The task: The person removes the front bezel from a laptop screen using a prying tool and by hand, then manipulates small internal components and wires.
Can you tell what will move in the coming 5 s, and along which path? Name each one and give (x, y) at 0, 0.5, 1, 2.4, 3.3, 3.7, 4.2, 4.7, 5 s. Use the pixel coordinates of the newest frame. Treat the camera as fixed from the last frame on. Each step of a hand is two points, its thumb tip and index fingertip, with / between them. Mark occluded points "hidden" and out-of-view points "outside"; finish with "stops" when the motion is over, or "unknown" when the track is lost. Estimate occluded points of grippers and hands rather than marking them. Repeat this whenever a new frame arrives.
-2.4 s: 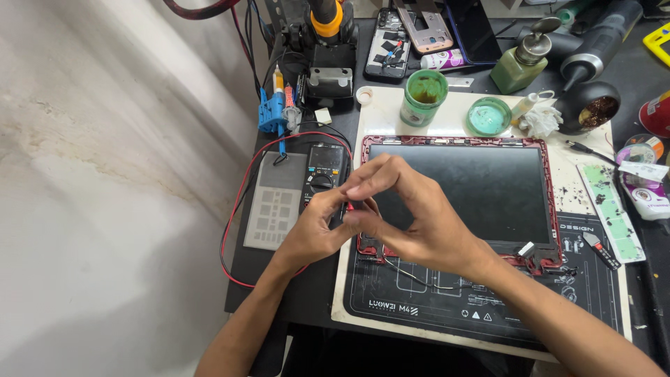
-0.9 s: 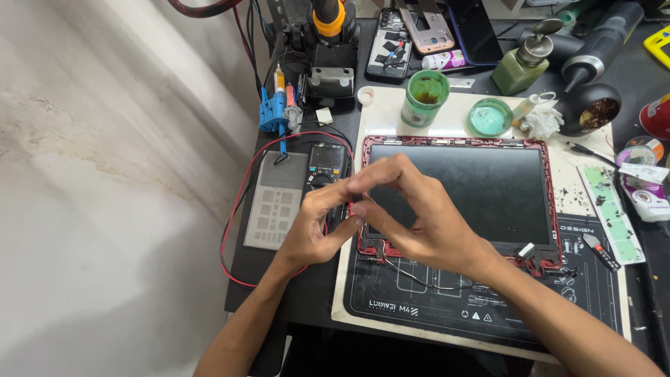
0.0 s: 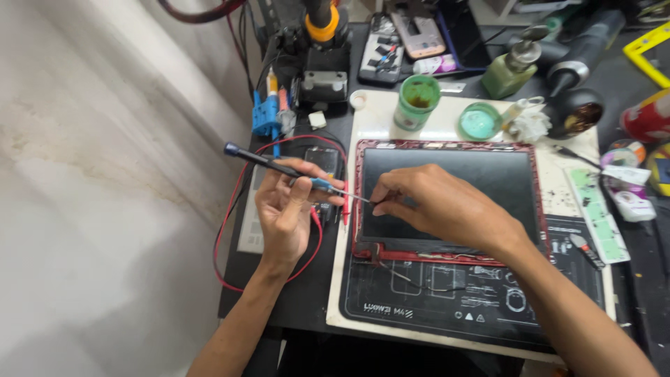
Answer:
blue and black precision screwdriver: (296, 174) (296, 164) (379, 197) (487, 281) (484, 276) stops
left hand: (305, 179)/(311, 169) (307, 169)/(308, 159) (404, 208)/(406, 196) (480, 280)/(512, 274) (478, 277)/(512, 270) stops
right hand: (379, 215)/(378, 203) (530, 198)/(524, 186) outside (648, 232)/(647, 225) (646, 230)/(644, 224) (630, 224)/(630, 223) (636, 228)/(639, 227) (632, 222)/(633, 221) (626, 221)/(629, 220)

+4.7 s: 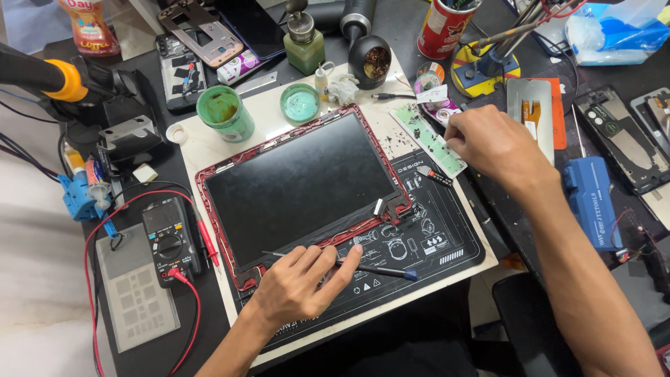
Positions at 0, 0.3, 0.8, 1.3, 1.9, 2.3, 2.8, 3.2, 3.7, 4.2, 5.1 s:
right hand: (451, 142)/(453, 140) (447, 144)/(451, 141) (446, 144)/(449, 142) (449, 145)/(449, 142) (452, 151)/(455, 148) (454, 149)/(456, 147) (450, 150)/(453, 147) (450, 155)/(450, 152) (446, 155)/(445, 153) (449, 155)/(447, 152) (450, 152)/(450, 150)

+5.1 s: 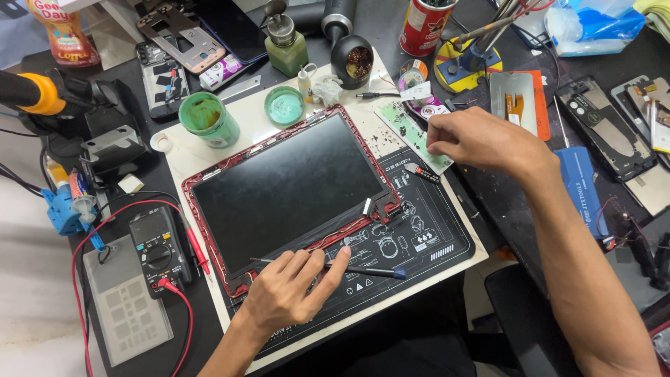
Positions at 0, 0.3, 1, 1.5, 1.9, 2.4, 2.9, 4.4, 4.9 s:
blue and black precision screwdriver: (329, 266) (328, 267) (329, 266) (328, 265) (329, 266) (328, 267) (329, 270) (203, 293) (199, 319)
left hand: (328, 267)/(344, 248) (329, 266)/(345, 247) (328, 266)/(345, 247) (329, 265)/(344, 247) (327, 266)/(343, 247) (325, 265)/(343, 247) (328, 273)/(338, 251) (168, 281)/(190, 260) (191, 291)/(209, 280)
right hand: (434, 149)/(434, 147) (433, 150)/(432, 148) (435, 151)/(435, 148) (436, 155)/(439, 151) (436, 155)/(441, 150) (427, 151)/(439, 146) (400, 249)/(361, 216) (231, 293)/(207, 271) (226, 323)/(198, 317)

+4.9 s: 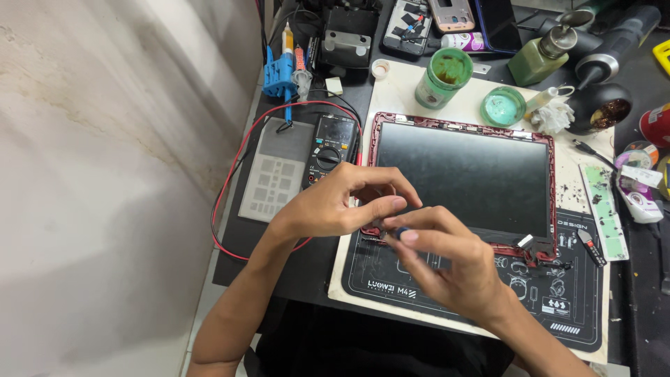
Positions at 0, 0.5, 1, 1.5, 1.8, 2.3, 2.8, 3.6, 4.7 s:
blue and black precision screwdriver: (389, 230) (412, 212) (633, 223) (653, 229) (654, 233) (660, 235) outside outside outside
left hand: (401, 204)/(413, 205) (398, 215)/(421, 199) (408, 216)/(425, 202) (423, 214)/(439, 202) (426, 213)/(441, 202) (430, 217)/(446, 206) (512, 249)/(522, 241) (638, 248)/(666, 241) (660, 256)/outside
right hand: (397, 249)/(405, 229) (411, 230)/(448, 197) (651, 220)/outside (663, 228)/outside (661, 235)/outside (665, 236)/outside outside (662, 229)/outside outside

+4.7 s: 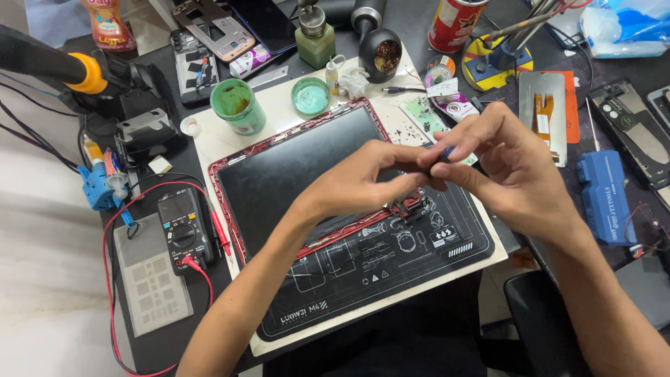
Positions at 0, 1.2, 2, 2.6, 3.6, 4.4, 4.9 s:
left hand: (427, 184)/(447, 170) (430, 192)/(433, 172) (428, 197)/(428, 180) (434, 210)/(431, 182) (423, 198)/(426, 187) (420, 197)/(422, 185) (420, 196)/(423, 191)
right hand: (442, 169)/(457, 153) (423, 183)/(422, 169) (429, 180)/(420, 161) (420, 198)/(419, 182) (430, 179)/(419, 156) (423, 185)/(414, 158) (429, 173)/(415, 155)

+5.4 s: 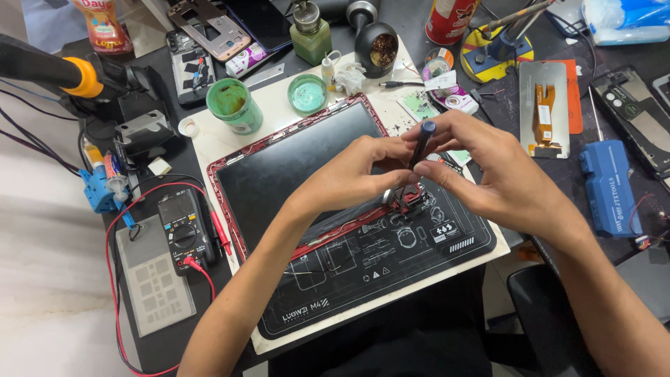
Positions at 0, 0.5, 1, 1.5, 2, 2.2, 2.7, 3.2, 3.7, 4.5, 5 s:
blue and black precision screwdriver: (417, 156) (379, 111) (347, 87) (349, 85) (349, 88) (344, 86) stops
left hand: (412, 178)/(423, 170) (390, 121)/(408, 106) (361, 98)/(381, 78) (367, 100)/(386, 78) (368, 103)/(388, 80) (366, 105)/(386, 82) stops
right hand: (418, 171)/(412, 138) (423, 175)/(418, 124) (426, 171)/(421, 141) (423, 169)/(423, 148) (457, 132)/(462, 128) (460, 133)/(465, 130) (462, 138)/(463, 136) (460, 143)/(461, 139) (462, 142)/(473, 135) (468, 134)/(470, 121) (471, 134)/(468, 120)

